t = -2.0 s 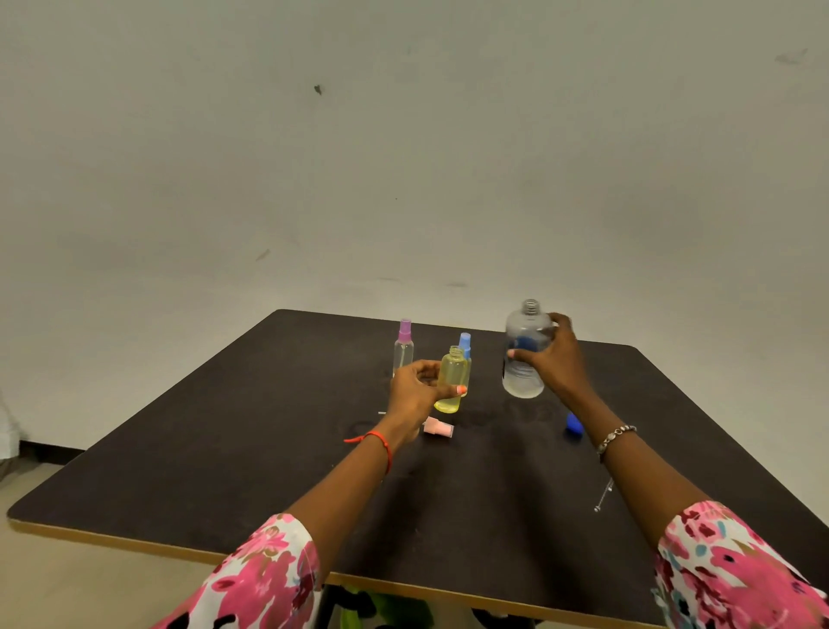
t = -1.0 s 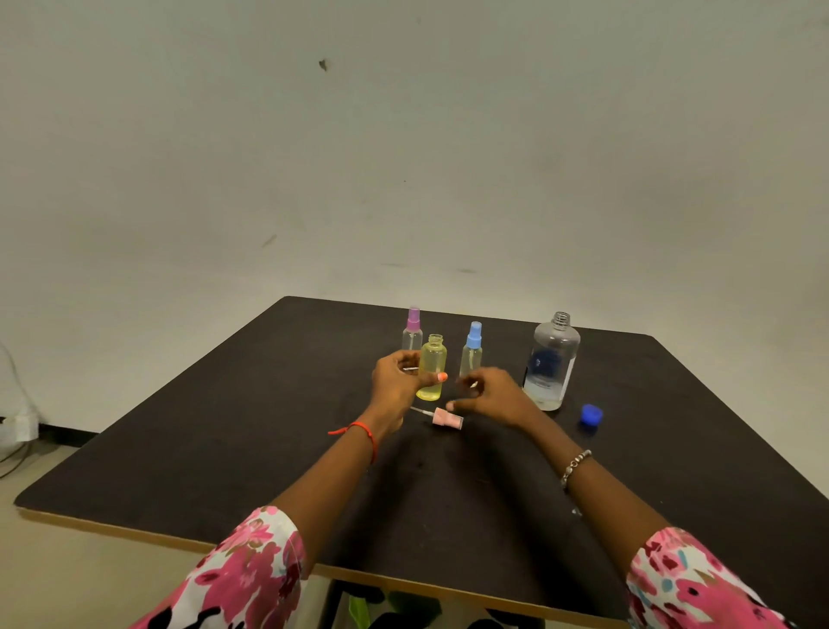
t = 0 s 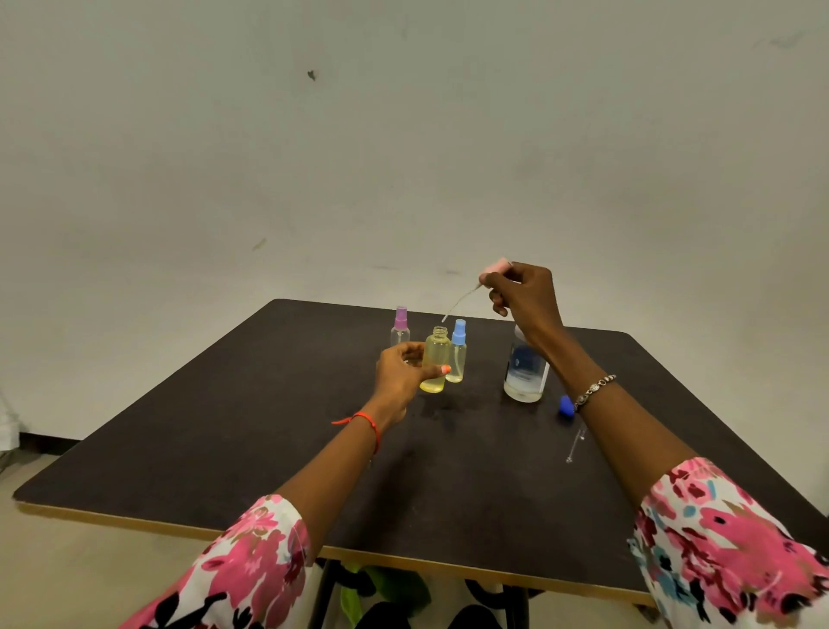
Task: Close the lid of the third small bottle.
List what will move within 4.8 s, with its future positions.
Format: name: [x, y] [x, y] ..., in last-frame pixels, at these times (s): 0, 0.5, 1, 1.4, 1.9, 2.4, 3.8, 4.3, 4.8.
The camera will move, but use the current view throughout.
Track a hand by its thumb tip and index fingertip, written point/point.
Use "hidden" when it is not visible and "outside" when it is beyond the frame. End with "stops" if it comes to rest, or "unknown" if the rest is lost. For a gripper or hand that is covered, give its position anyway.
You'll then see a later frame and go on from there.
small yellow bottle: [435, 361] [442, 358] [439, 364] [446, 357] [444, 356] [442, 355] [455, 359] [449, 356] [439, 360]
pink spray cap with tube: [495, 270] [460, 299] [446, 321] [452, 312] [450, 311] [449, 312] [458, 313] [456, 314] [443, 318]
left hand: [447, 368]/[429, 348] [455, 367]/[437, 344] [452, 373]/[433, 350] [457, 365]/[438, 342] [455, 363]/[436, 340] [453, 363]/[437, 339] [461, 366]/[453, 344] [458, 363]/[448, 341] [448, 365]/[435, 346]
right hand: [482, 276]/[483, 278] [449, 309]/[458, 314] [434, 334]/[456, 342] [432, 318]/[463, 333] [440, 325]/[449, 319] [446, 327]/[442, 316] [447, 329]/[451, 323] [437, 327]/[445, 326] [421, 328]/[445, 337]

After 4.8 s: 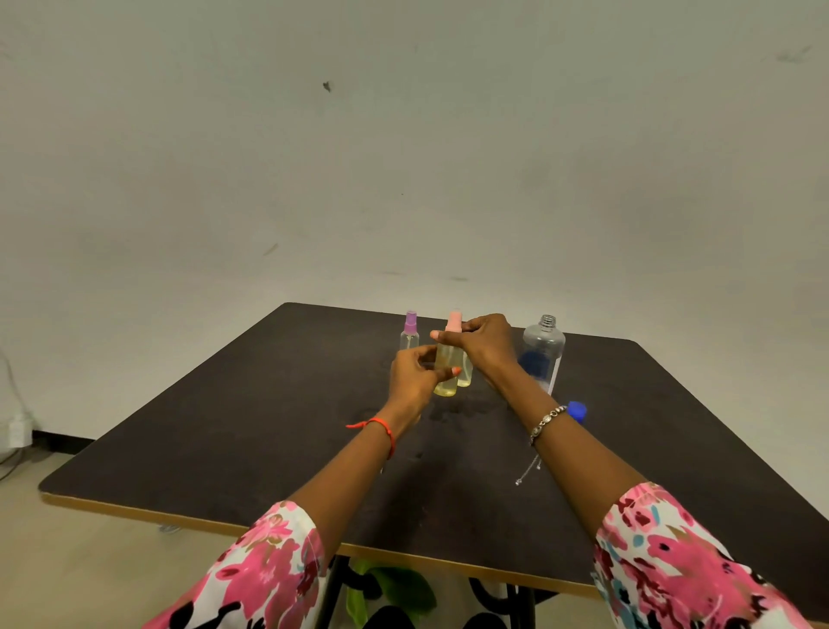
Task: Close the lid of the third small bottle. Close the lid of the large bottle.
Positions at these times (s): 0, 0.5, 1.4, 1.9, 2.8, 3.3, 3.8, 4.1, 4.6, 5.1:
small yellow bottle: [448, 366] [404, 360] [372, 365] stops
pink spray cap with tube: [453, 324] [409, 325] [372, 334] stops
dark blue screw cap: [576, 411] [576, 411] [576, 411] [576, 411] [588, 367] [558, 310] [551, 311] stops
left hand: [457, 370]/[444, 351] [403, 363]/[397, 345] [363, 380]/[353, 358] [430, 378]/[425, 383] [545, 377]/[507, 356] [565, 342]/[532, 320] [560, 346]/[538, 325] stops
right hand: [432, 333]/[455, 343] [392, 356]/[403, 346] [359, 366]/[375, 361] [474, 372]/[475, 393] [569, 364]/[586, 352] [555, 318]/[545, 304] [534, 320]/[547, 316] [526, 310]/[557, 324] [530, 319]/[551, 327] [530, 316]/[551, 324]

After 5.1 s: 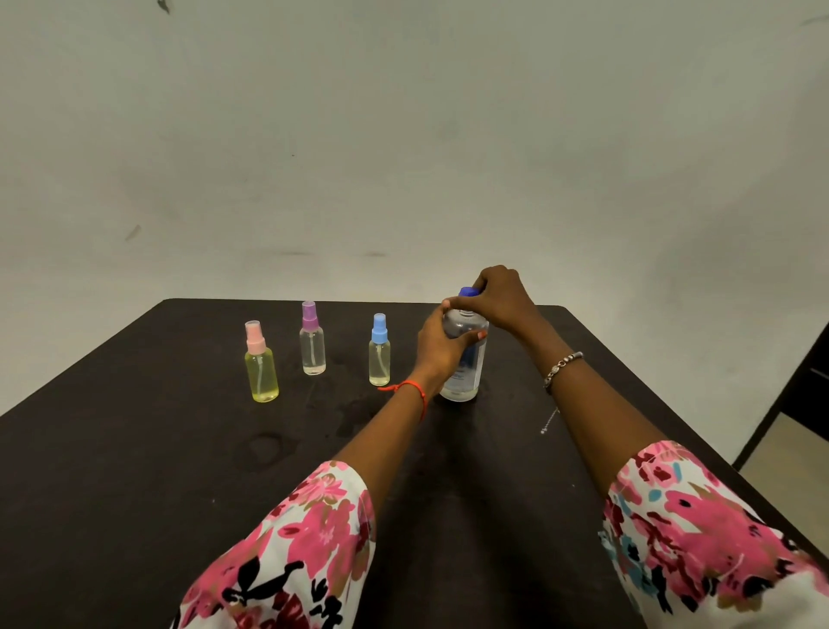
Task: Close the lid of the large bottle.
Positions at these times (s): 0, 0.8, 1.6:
right hand: [447, 298]/[472, 305] [459, 298]/[472, 301] [463, 294]/[463, 288]

